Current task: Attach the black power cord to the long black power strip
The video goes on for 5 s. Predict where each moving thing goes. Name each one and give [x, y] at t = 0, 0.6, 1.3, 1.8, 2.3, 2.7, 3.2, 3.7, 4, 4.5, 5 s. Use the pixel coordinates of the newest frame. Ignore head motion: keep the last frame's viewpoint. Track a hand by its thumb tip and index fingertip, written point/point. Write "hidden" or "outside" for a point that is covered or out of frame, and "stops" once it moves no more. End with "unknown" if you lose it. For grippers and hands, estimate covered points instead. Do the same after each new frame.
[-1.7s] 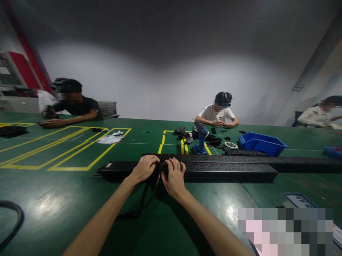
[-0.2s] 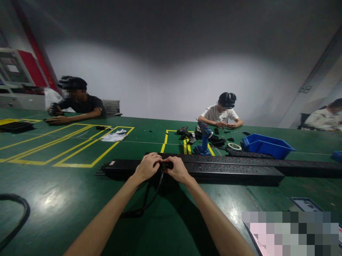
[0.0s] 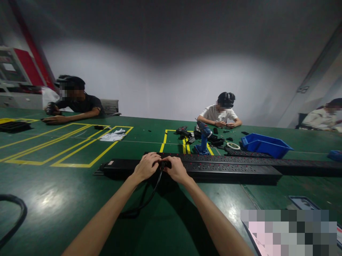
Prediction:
black power cord: [154, 192] [154, 191] [151, 194] [151, 193] [145, 187] [156, 193] [151, 204] stops
long black power strip: [190, 172] [190, 171] [191, 172] [190, 171] [190, 171] [190, 172] [190, 172] [188, 172] [187, 171] [185, 171] [182, 171]
left hand: [158, 162]/[162, 161] [158, 162]/[162, 160] [158, 162]/[162, 161] [158, 162]/[162, 161] [158, 162]/[162, 161] [158, 162]/[162, 162] [157, 160]/[161, 160] [163, 161]/[155, 151] [162, 160]/[153, 151] [162, 160]/[153, 151] [156, 160]/[146, 149]
right hand: [164, 168]/[163, 160] [165, 168]/[162, 160] [164, 167]/[162, 160] [165, 166]/[162, 160] [165, 162]/[164, 155] [164, 169]/[163, 161] [154, 185]/[151, 177] [158, 183]/[150, 178] [170, 174]/[170, 164] [174, 174]/[176, 162] [167, 175]/[168, 162]

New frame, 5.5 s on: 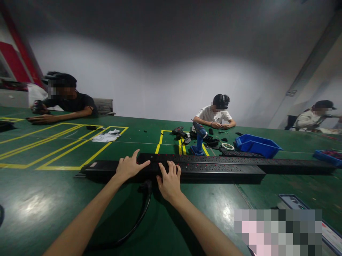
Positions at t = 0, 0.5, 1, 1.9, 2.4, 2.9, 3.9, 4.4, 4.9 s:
black power cord: [145, 210] [145, 210] [145, 210] [145, 210] [145, 210] [145, 210] [141, 215] [127, 202] [125, 201]
left hand: [148, 161]/[138, 150] [145, 157]/[138, 151] [144, 156]/[139, 155] [137, 177]/[136, 160] [137, 177]/[137, 161] [137, 177]/[137, 161] [143, 193]/[159, 186] [145, 174]/[152, 165] [147, 174]/[146, 169]
right hand: [159, 175]/[160, 163] [160, 174]/[168, 162] [160, 175]/[168, 161] [159, 174]/[167, 162] [160, 174]/[167, 162] [159, 174]/[168, 162] [169, 176]/[167, 160] stops

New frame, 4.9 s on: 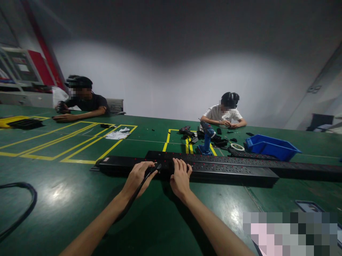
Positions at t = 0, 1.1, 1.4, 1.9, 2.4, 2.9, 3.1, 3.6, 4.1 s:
black power cord: [136, 194] [138, 182] [149, 187] [149, 188] [148, 189] [144, 188] [144, 186] [148, 188] [149, 189]
left hand: [155, 171]/[155, 165] [162, 163]/[164, 157] [166, 163]/[167, 159] [165, 161]/[167, 155] [163, 162]/[165, 158] [162, 161]/[162, 159] [161, 161]/[161, 159] [164, 162]/[166, 158] [165, 162]/[167, 158]

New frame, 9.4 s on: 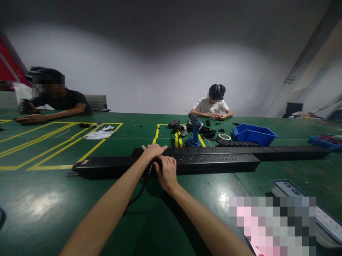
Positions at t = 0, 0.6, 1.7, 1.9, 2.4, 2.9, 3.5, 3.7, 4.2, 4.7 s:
long black power strip: [169, 165] [171, 165] [169, 165] [169, 166] [165, 165] [166, 166] [171, 165] [173, 164] [176, 164] [177, 164]
left hand: [168, 146]/[159, 149] [166, 145]/[161, 149] [151, 149]/[155, 148] [149, 157]/[153, 156] stops

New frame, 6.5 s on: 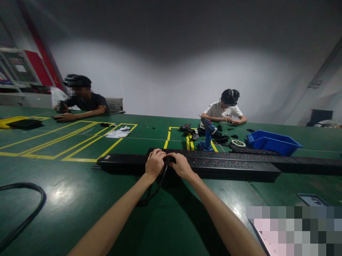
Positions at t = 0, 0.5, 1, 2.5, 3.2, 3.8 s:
black power cord: [160, 186] [161, 186] [162, 186] [162, 207] stops
left hand: [162, 157]/[167, 156] [162, 157]/[168, 155] [162, 157]/[168, 155] [159, 154]/[166, 156] [166, 156]/[157, 146] [156, 170]/[157, 150]
right hand: [169, 163]/[167, 155] [169, 163]/[166, 156] [170, 163]/[166, 156] [161, 181]/[158, 176] [161, 182]/[160, 173] [160, 182]/[160, 174]

